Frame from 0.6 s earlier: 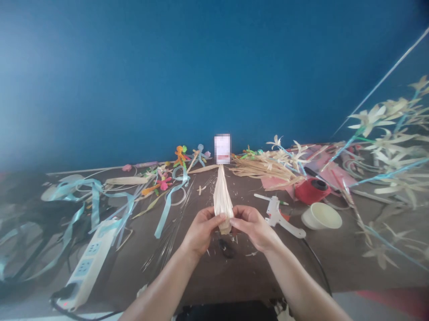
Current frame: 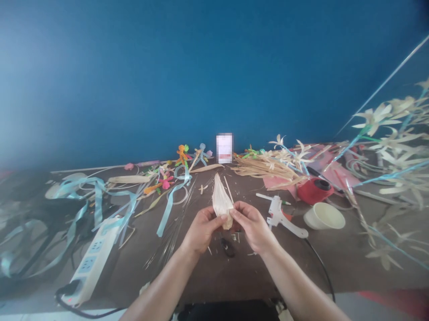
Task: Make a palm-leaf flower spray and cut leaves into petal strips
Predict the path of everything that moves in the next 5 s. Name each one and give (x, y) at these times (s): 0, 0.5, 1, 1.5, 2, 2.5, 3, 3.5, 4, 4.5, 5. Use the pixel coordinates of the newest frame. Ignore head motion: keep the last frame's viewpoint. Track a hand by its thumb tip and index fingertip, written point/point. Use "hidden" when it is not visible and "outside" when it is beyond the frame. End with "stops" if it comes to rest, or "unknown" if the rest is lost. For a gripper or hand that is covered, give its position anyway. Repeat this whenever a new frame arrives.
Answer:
broad pale dried leaf: (222, 202) (194, 187) (178, 203) (181, 209) (192, 222) (187, 231) (186, 232) (192, 214) (205, 209) (218, 200) (218, 192)
black-handled scissors: (227, 246) (227, 246) (224, 240) (236, 238) (227, 243) (224, 243) (227, 243) (230, 245) (231, 248) stops
left hand: (227, 216)/(231, 214) (208, 207)/(207, 202) (201, 208)/(200, 204) (196, 206)/(197, 205) (209, 218)/(209, 216) (207, 223)/(207, 220) (206, 224)/(204, 222) (211, 219)/(213, 221) (223, 220)/(225, 222) (227, 222)/(227, 214) (226, 219)/(226, 210)
right hand: (232, 209)/(233, 215) (236, 213)/(236, 215) (232, 244)/(231, 232) (240, 246)/(240, 246) (226, 254)/(229, 249) (221, 250)/(229, 253) (222, 245)/(229, 253) (241, 254)/(241, 244) (228, 225)/(230, 228) (237, 215)/(241, 222) (242, 212)/(244, 217)

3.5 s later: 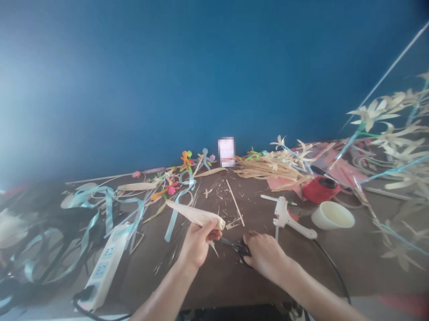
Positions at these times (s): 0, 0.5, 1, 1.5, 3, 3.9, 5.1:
broad pale dried leaf: (198, 217) (211, 210) (223, 201) (222, 194) (216, 191) (218, 188) (218, 188)
narrow pale leaf strip: hidden hidden hidden (234, 199) (234, 190) (219, 199) (221, 206)
left hand: (216, 221)/(219, 223) (229, 221)/(230, 224) (232, 224)/(232, 216) (231, 220)/(231, 211) (224, 208)/(214, 194) (228, 213)/(229, 214) (227, 215)/(225, 216)
right hand: (249, 256)/(248, 246) (233, 226)/(236, 230) (242, 216)/(246, 224) (246, 213)/(249, 218) (237, 215)/(240, 218) (237, 218)/(238, 226) (235, 225)/(237, 233)

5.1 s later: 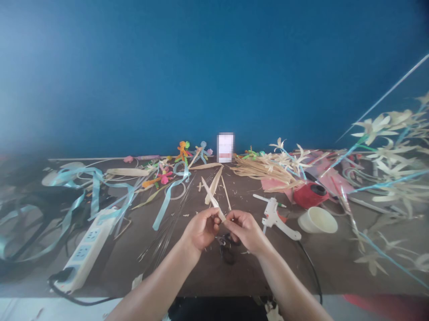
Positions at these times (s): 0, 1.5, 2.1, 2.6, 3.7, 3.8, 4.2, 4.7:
black-handled scissors: (226, 247) (234, 235) (238, 234) (238, 234) (243, 235) stops
narrow pale leaf strip: (214, 201) (201, 196) (206, 194) (207, 194) (206, 192) stops
left hand: (218, 210)/(216, 212) (208, 208)/(210, 211) (215, 206)/(215, 212) (216, 206)/(217, 211) (217, 205)/(219, 212) (217, 205)/(219, 211) (221, 209)/(223, 216) (223, 210)/(224, 217)
right hand: (226, 221)/(227, 228) (241, 245)/(241, 243) (241, 247)/(242, 245) (240, 245)/(244, 244) (242, 248)/(251, 245) (242, 247)/(251, 246) (243, 248)/(251, 245) (243, 244)/(252, 245)

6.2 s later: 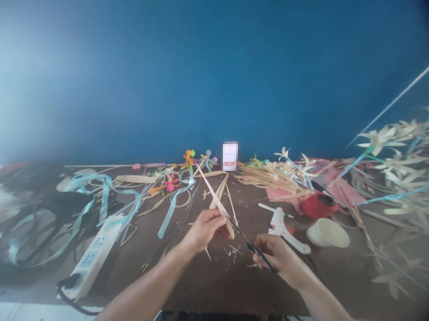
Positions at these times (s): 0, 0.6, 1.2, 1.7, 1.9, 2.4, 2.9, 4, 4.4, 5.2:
black-handled scissors: (249, 243) (251, 245) (254, 245) (254, 241) (252, 239) (249, 241) (244, 237) stops
narrow pale leaf strip: (217, 200) (219, 202) (223, 204) (228, 202) (235, 193) (241, 200) (241, 203) (238, 221) (241, 220) (249, 228)
left hand: (227, 219)/(232, 231) (226, 221)/(231, 232) (225, 225)/(224, 234) (227, 221)/(227, 227) (225, 219)/(227, 219) (222, 216)/(223, 219) (217, 212)/(215, 212) (213, 210)/(214, 213) (217, 212)/(217, 215) (216, 215)/(216, 219)
right hand: (252, 255)/(258, 254) (254, 258)/(262, 257) (259, 260)/(264, 256) (256, 251)/(264, 251) (252, 247)/(261, 250) (250, 248)/(258, 252) (242, 243)/(250, 248) (243, 245)/(253, 249) (241, 243)/(250, 247) (244, 246)/(255, 246)

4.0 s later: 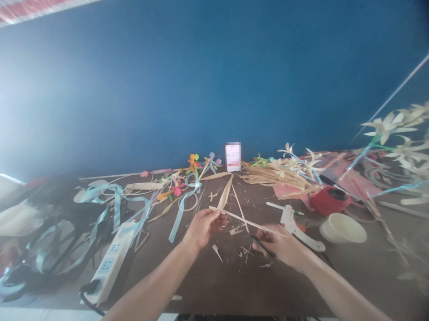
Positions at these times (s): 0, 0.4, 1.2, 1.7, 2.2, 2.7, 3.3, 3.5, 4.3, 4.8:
narrow pale leaf strip: (246, 221) (249, 220) (258, 227) (260, 229) (262, 230) (261, 229) (263, 229) (262, 228) (265, 227) (267, 225)
left hand: (220, 211)/(221, 214) (224, 213)/(225, 216) (223, 216)/(224, 220) (225, 219)/(227, 224) (224, 219)/(226, 223) (224, 219)/(226, 225) (226, 220)/(227, 226) (225, 220)/(227, 225) (223, 216)/(226, 222) (223, 216)/(225, 222)
right hand: (253, 244)/(264, 249) (250, 243)/(260, 247) (254, 245)/(265, 245) (257, 245)/(264, 242) (258, 244)/(264, 242) (259, 243)/(264, 241) (256, 243)/(263, 242) (257, 242)/(262, 241) stops

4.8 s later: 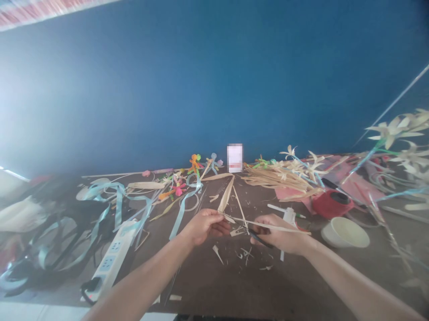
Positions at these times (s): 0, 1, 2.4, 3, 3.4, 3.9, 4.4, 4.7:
narrow pale leaf strip: (268, 226) (255, 225) stops
right hand: (252, 240)/(261, 240) (249, 233)/(253, 234) (250, 236)/(256, 237) (251, 235)/(258, 238) (251, 237)/(256, 238) (251, 233)/(255, 236) (252, 234)/(260, 238) (252, 234)/(260, 238)

